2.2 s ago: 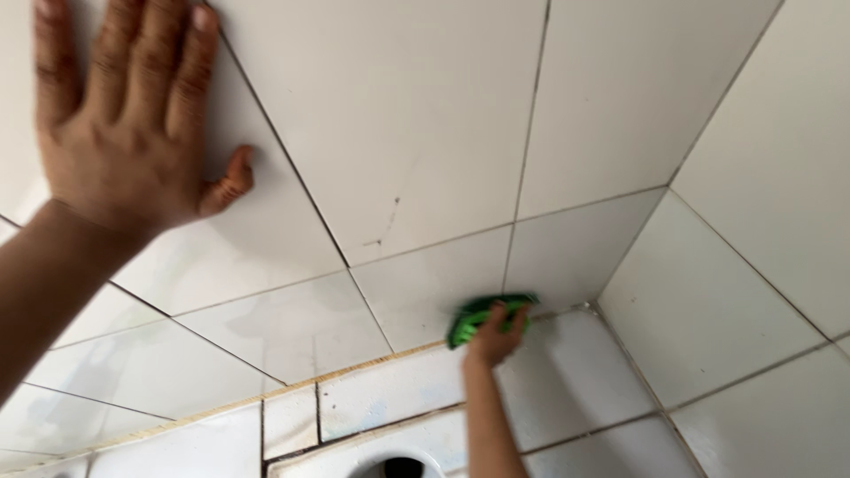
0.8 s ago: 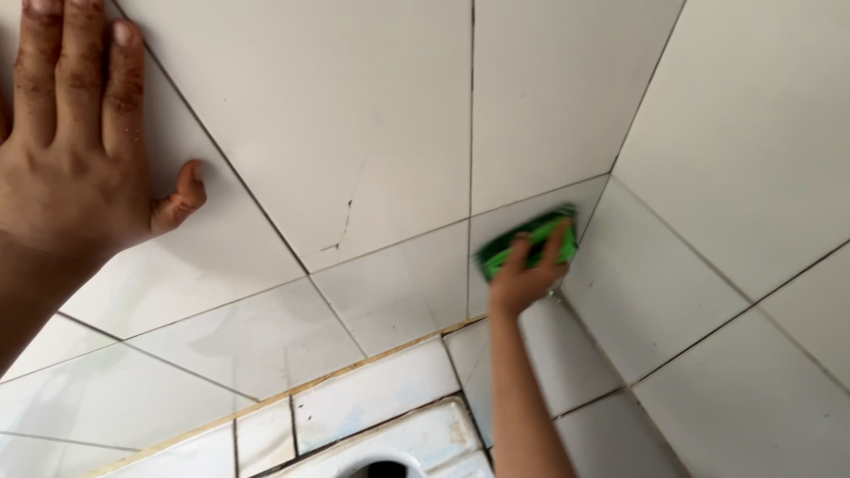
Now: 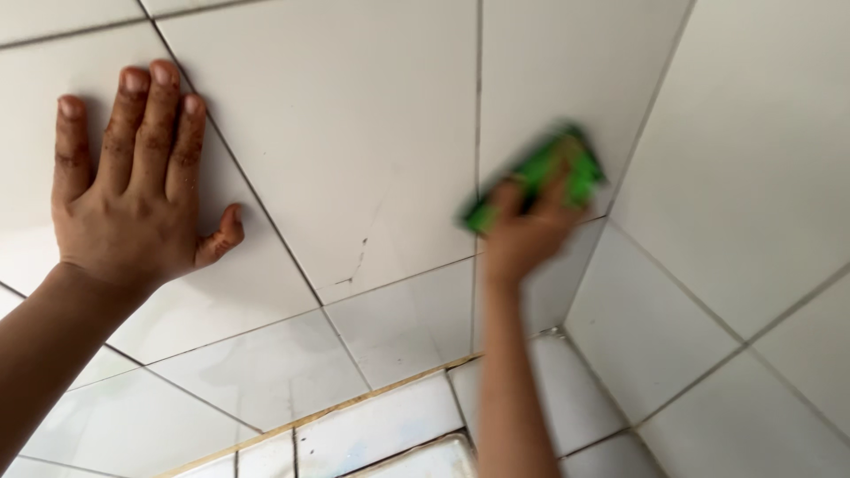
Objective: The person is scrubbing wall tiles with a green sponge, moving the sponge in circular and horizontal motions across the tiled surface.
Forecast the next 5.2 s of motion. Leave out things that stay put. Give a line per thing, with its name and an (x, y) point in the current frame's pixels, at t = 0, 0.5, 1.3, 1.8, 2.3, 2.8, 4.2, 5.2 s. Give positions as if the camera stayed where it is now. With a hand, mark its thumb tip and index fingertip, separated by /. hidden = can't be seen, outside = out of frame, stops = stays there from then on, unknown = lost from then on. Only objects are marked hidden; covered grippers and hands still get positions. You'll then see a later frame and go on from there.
green scrubbing sponge with handle: (534, 181) (543, 254) (523, 270) (358, 252) (423, 346) (371, 283) (366, 340) (293, 351)
left hand: (232, 196)/(187, 98) (215, 197)/(170, 99) (207, 205)/(171, 96) (190, 259)/(142, 190) (199, 260)/(152, 192) (206, 263)/(156, 193) (172, 255)/(152, 195) (173, 252)/(147, 190)
right hand: (506, 191)/(562, 165) (512, 260)/(549, 228) (508, 256)/(553, 228) (326, 269)/(348, 225) (430, 334)/(468, 334) (353, 288)/(399, 267) (352, 338)/(402, 322) (297, 351)/(346, 330)

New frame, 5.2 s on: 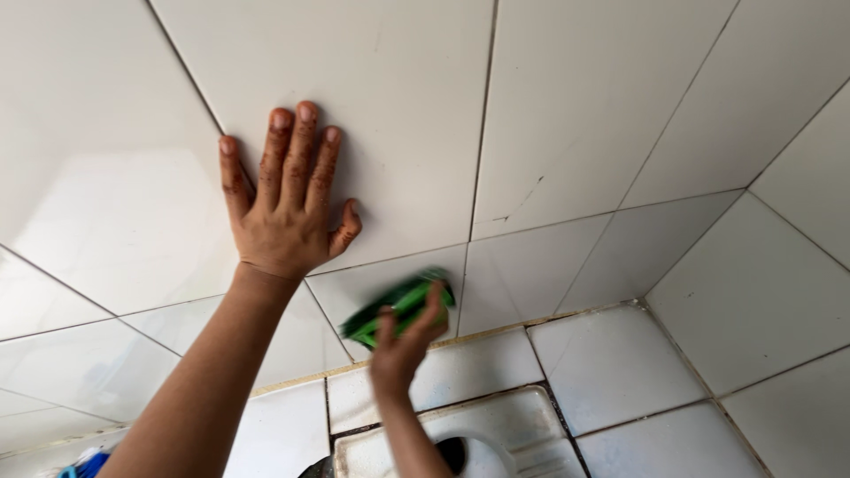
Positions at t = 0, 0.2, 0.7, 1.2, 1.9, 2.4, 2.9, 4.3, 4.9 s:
green scrubbing sponge with handle: (398, 309) (423, 321) (457, 299) (481, 299) (454, 235) (532, 309) (352, 358) (348, 342) (441, 316)
left hand: (344, 189)/(332, 120) (346, 189)/(334, 119) (345, 193)/(335, 125) (347, 192)/(337, 124) (339, 197)/(323, 129) (342, 197)/(326, 129) (351, 203)/(344, 141) (279, 229)/(289, 175) (277, 230)/(284, 174)
right hand: (404, 309)/(451, 293) (422, 316)/(464, 304) (455, 293)/(501, 286) (478, 302)/(524, 289) (420, 250)/(456, 211) (527, 303)/(572, 300) (366, 346)/(402, 356) (336, 340)/(380, 326) (429, 310)/(469, 303)

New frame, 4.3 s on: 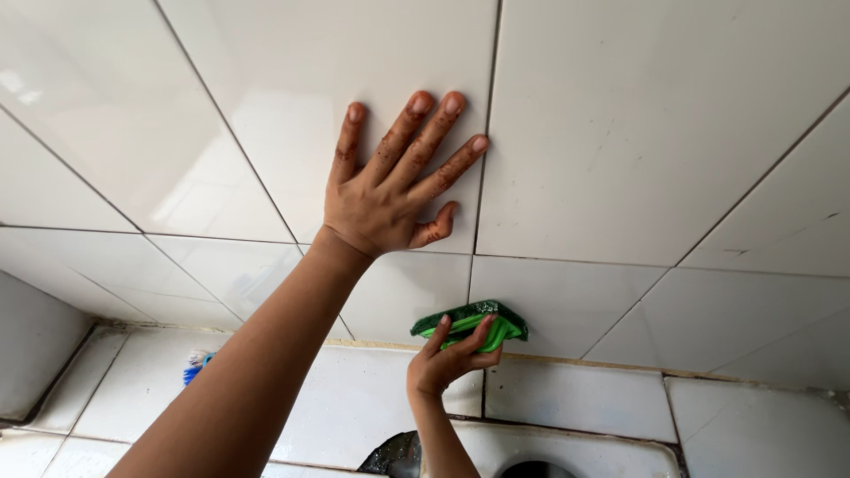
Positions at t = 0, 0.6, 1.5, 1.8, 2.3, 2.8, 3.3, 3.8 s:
green scrubbing sponge with handle: (469, 325) (576, 328) (625, 337) (464, 287) (596, 177) (702, 179) (467, 298) (451, 133)
left hand: (456, 193)/(486, 135) (455, 194)/(482, 133) (446, 195)/(475, 136) (433, 197)/(463, 139) (402, 182)/(416, 114) (392, 166)/(390, 99) (387, 161)/(388, 79) (410, 216)/(426, 135)
right hand: (458, 319)/(506, 319) (565, 318)/(614, 324) (613, 325)/(678, 325) (446, 310)/(438, 291) (555, 230)/(596, 184) (607, 236)/(668, 190) (456, 321)/(423, 309) (386, 188)/(386, 134)

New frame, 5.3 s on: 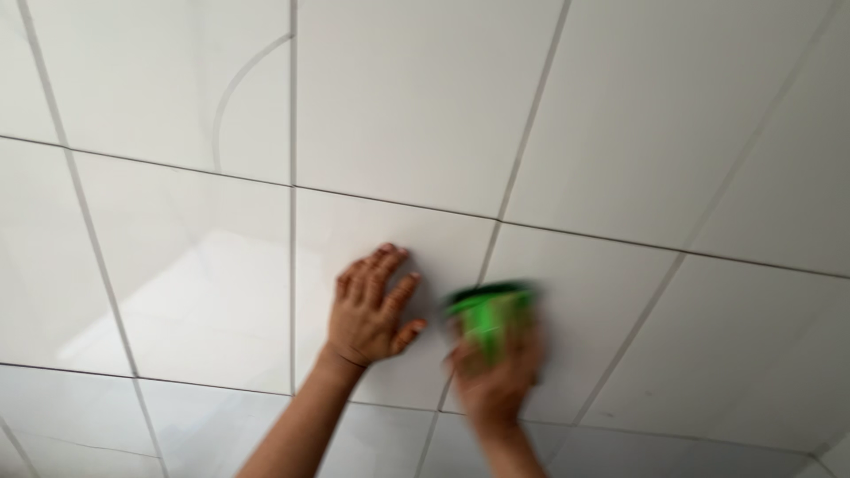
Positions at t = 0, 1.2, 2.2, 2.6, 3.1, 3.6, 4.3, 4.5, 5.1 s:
green scrubbing sponge with handle: (491, 316) (454, 191) (366, 422) (703, 304) (538, 363) outside (560, 412) (670, 395) (691, 414)
left hand: (424, 314)/(414, 268) (201, 195)/(167, 159) (350, 224)/(329, 199) (492, 303)/(479, 276) (480, 331)/(463, 286) (412, 403)/(420, 381) (376, 399)/(386, 369) (469, 399)/(480, 369) (768, 190)/(795, 154)
right hand: (476, 345)/(494, 334) (410, 227)/(408, 178) (343, 449)/(333, 441) (671, 323)/(688, 290) (512, 398)/(494, 380) outside (538, 447)/(528, 430) (642, 393)/(695, 367) (691, 396)/(748, 404)

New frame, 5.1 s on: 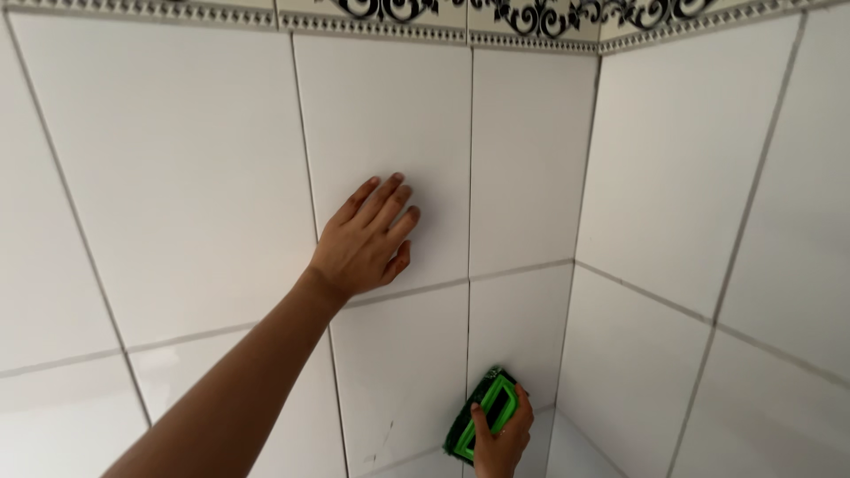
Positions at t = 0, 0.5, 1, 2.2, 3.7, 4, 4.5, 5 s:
green scrubbing sponge with handle: (483, 416) (464, 307) (489, 242) (518, 170) (501, 158) (586, 133) (578, 244) (570, 260)
left hand: (405, 243)/(411, 213) (415, 275)/(406, 231) (417, 283)/(410, 241) (425, 288)/(426, 246) (441, 294)/(432, 247) (439, 295)/(425, 247) stops
right hand: (477, 400)/(519, 385) (458, 330)/(462, 299) (471, 270)/(474, 241) (487, 193)/(502, 154) (486, 179)/(490, 133) (558, 141)/(579, 95) (556, 256)/(575, 222) (549, 266)/(572, 236)

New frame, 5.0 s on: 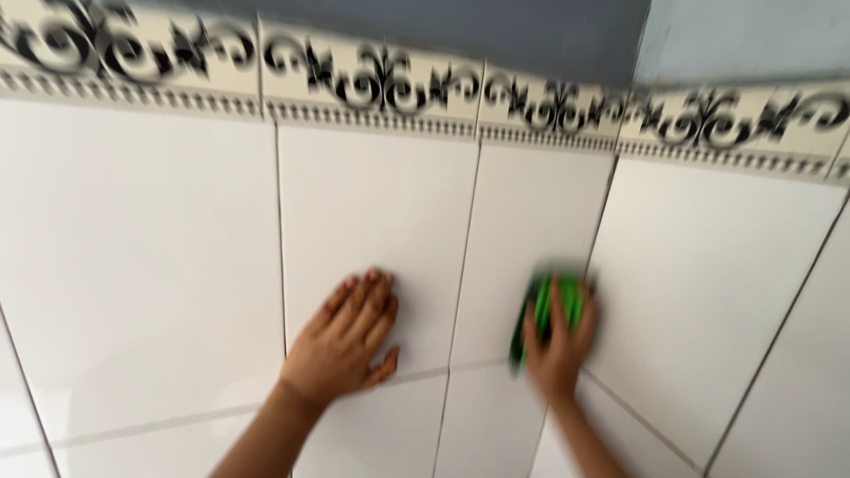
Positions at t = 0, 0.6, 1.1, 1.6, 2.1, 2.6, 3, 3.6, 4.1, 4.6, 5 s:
green scrubbing sponge with handle: (552, 313) (564, 290) outside outside (521, 458) (798, 383) (814, 325) outside (817, 156) outside (811, 107)
left hand: (397, 346)/(386, 293) (400, 392)/(400, 357) (402, 438)/(404, 411) (395, 429)/(399, 400) (423, 444)/(417, 396) (771, 410)/(752, 376) (789, 352)/(771, 314) outside outside/(778, 132) outside outside/(768, 95)
right hand: (530, 317)/(557, 288) (546, 305)/(555, 268) outside/(524, 458) outside (533, 454)/(529, 412) (778, 405)/(801, 353) (804, 374)/outside outside outside unknown

